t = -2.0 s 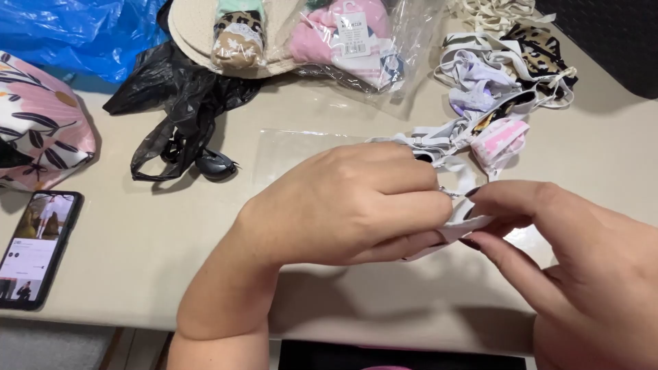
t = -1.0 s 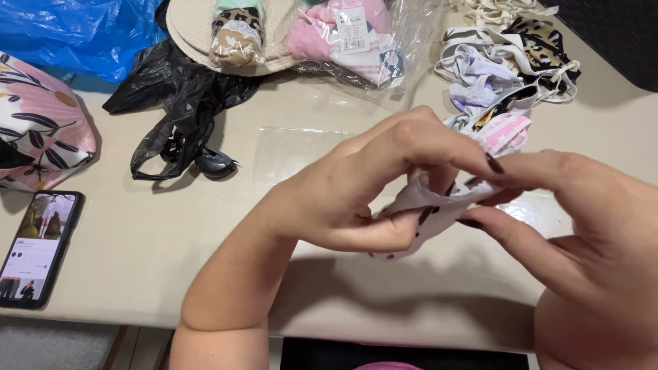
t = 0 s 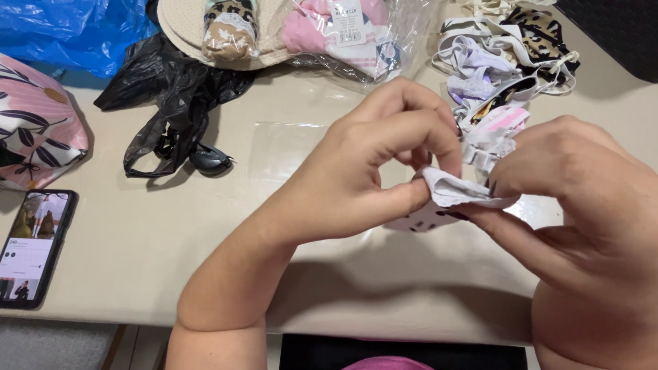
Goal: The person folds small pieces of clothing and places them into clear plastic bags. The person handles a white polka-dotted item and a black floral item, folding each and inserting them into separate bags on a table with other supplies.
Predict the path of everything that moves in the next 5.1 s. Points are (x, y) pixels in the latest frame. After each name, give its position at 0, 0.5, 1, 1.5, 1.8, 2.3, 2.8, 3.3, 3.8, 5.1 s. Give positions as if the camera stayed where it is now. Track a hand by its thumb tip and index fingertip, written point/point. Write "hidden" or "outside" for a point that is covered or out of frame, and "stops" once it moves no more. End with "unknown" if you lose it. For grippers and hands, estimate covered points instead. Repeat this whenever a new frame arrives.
white polka-dot garment: (448, 199) (444, 197) (463, 195) (445, 195) (441, 203) (429, 213) (439, 209) (442, 187) (435, 183) (425, 197)
left hand: (418, 179)/(454, 177) (434, 192)/(481, 131) (430, 180)/(459, 147) (435, 164)/(445, 151) (449, 162)/(435, 154) (445, 183)/(458, 175) (454, 194)/(415, 178) (457, 168)/(423, 160) (456, 158)/(443, 122) (434, 178)/(441, 143)
right hand: (458, 201)/(495, 196) (466, 198)/(495, 180) (471, 182)/(496, 166) (481, 207)/(494, 151) (496, 201)/(506, 184) (483, 229)/(471, 202) (480, 216)/(486, 203) (468, 198)/(496, 128) (462, 189)/(472, 133) (447, 201)/(427, 136)

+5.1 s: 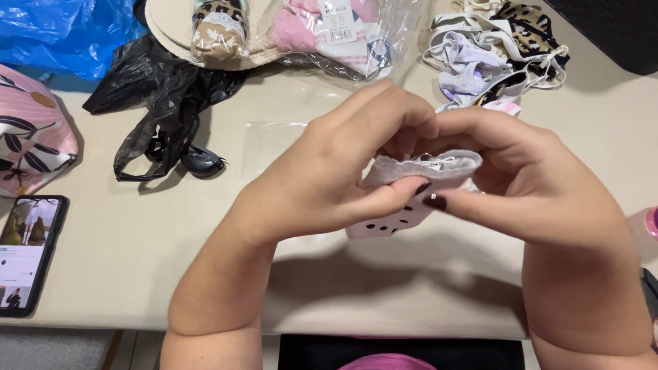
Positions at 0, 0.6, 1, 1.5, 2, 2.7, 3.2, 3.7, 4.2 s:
white polka-dot garment: (411, 193) (421, 179) (473, 121) (431, 141) (425, 142) (439, 140) (416, 160) (438, 83) (415, 101)
left hand: (419, 174)/(424, 138) (437, 152)/(430, 110) (397, 122)/(406, 122) (397, 112)/(394, 112) (412, 114)/(405, 53) (427, 126)/(439, 100) (428, 134)/(410, 134) (411, 109)/(393, 89) (408, 98)/(410, 86)
right hand: (434, 197)/(414, 132) (455, 169)/(472, 146) (518, 107)/(560, 80) (476, 170)/(488, 149) (453, 159)/(459, 144) (461, 132)/(476, 109) (438, 143)/(430, 127) (461, 71)/(486, 73) (427, 98)/(442, 97)

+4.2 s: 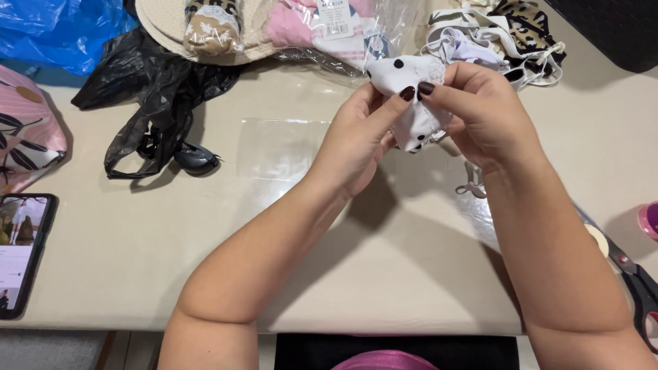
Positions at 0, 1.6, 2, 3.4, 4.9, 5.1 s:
white polka-dot garment: (411, 98) (406, 87) (403, 86) (444, 195) (443, 176) (469, 208)
pink spray bottle: (649, 219) (649, 219) (649, 219) (553, 324) outside outside
left hand: (405, 94)/(407, 82) (400, 93)/(399, 73) (402, 94)/(390, 78) (433, 201)/(422, 158) (428, 190)/(410, 153) (451, 228)/(443, 184)
right hand: (423, 95)/(439, 93) (426, 90)/(445, 64) (424, 92)/(442, 60) (566, 291)/(551, 270) outside (567, 279)/(562, 233)

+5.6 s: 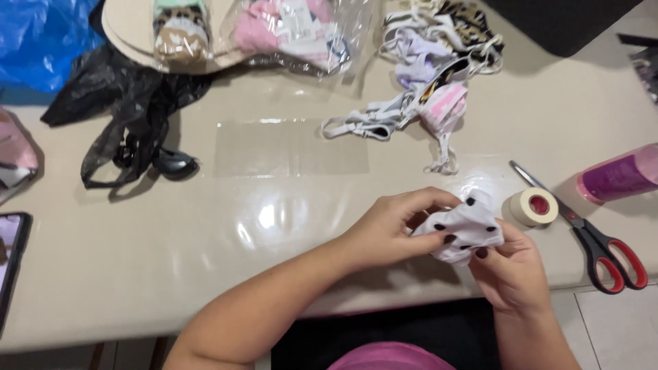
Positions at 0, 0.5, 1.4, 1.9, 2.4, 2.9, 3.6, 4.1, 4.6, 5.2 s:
white polka-dot garment: (463, 228) (457, 243) (478, 294) (457, 268) (455, 272) (446, 288) (475, 276) (477, 277) (460, 300) (435, 333)
clear plastic bag: (292, 147) (292, 147) (292, 147) (318, 161) (348, 233) (317, 265) (356, 304) (328, 239) (316, 258) (310, 273)
left hand: (444, 238)/(459, 207) (448, 244)/(450, 219) (359, 193)/(370, 178) (350, 150)/(360, 145) (367, 236)/(367, 234) (354, 272)/(359, 273) (308, 255)/(330, 214) (263, 180)/(262, 158) (352, 313)/(357, 315) (357, 294)/(352, 305)
right hand: (479, 252)/(471, 221) (475, 249)/(461, 227) (489, 294)/(502, 296) (483, 283)/(474, 273) (474, 290)/(483, 278) (467, 306)/(475, 295) (492, 297)/(502, 288) (500, 299)/(502, 286) (486, 323)/(485, 306) (456, 346)/(457, 336)

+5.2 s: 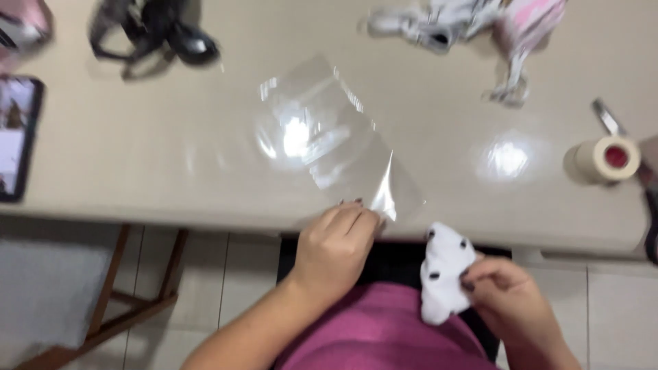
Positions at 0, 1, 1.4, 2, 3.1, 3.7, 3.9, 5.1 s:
white polka-dot garment: (447, 272) (439, 277) (438, 275) (438, 273) (409, 284) (411, 286) (414, 276) (444, 232)
clear plastic bag: (339, 142) (347, 141) (349, 139) (344, 146) (370, 127) (385, 133) (394, 139) (427, 143)
left hand: (376, 214)/(369, 225) (370, 217)/(385, 200) (371, 211)/(375, 213) (371, 219)/(387, 218) (372, 217)/(388, 217) (393, 223)/(402, 220) (394, 220)/(405, 208) (425, 249)/(444, 230)
right hand: (467, 288)/(471, 279) (457, 289)/(456, 274) (455, 286)/(455, 272) (455, 287)/(457, 270) (426, 296)/(416, 276) (425, 295)/(416, 274) (428, 287)/(421, 265) (448, 254)/(451, 232)

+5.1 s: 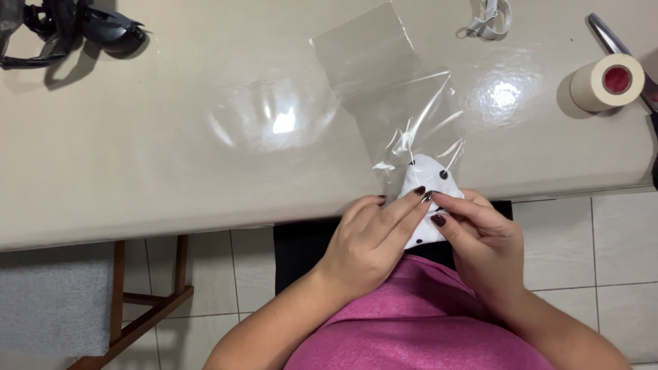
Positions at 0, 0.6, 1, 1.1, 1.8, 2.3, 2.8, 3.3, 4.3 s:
white polka-dot garment: (429, 198) (424, 210) (435, 198) (438, 196) (445, 187) (437, 190) (418, 178) (389, 186) (372, 183)
clear plastic bag: (391, 108) (379, 118) (378, 116) (377, 115) (373, 127) (345, 163) (324, 140) (339, 155) (345, 147)
left hand: (407, 224)/(424, 202) (394, 217)/(398, 212) (407, 223)/(414, 205) (413, 226)/(423, 206) (436, 232)/(445, 228) (448, 259)/(449, 255) (402, 196)/(407, 181) (424, 215)/(436, 215) (432, 240)/(442, 228)
right hand: (436, 221)/(437, 197) (431, 230)/(434, 219) (438, 221)/(453, 175) (440, 217)/(451, 177) (442, 209)/(470, 173) (434, 215)/(478, 186) (426, 205)/(464, 173) (425, 203)/(455, 192) (463, 291)/(414, 207)

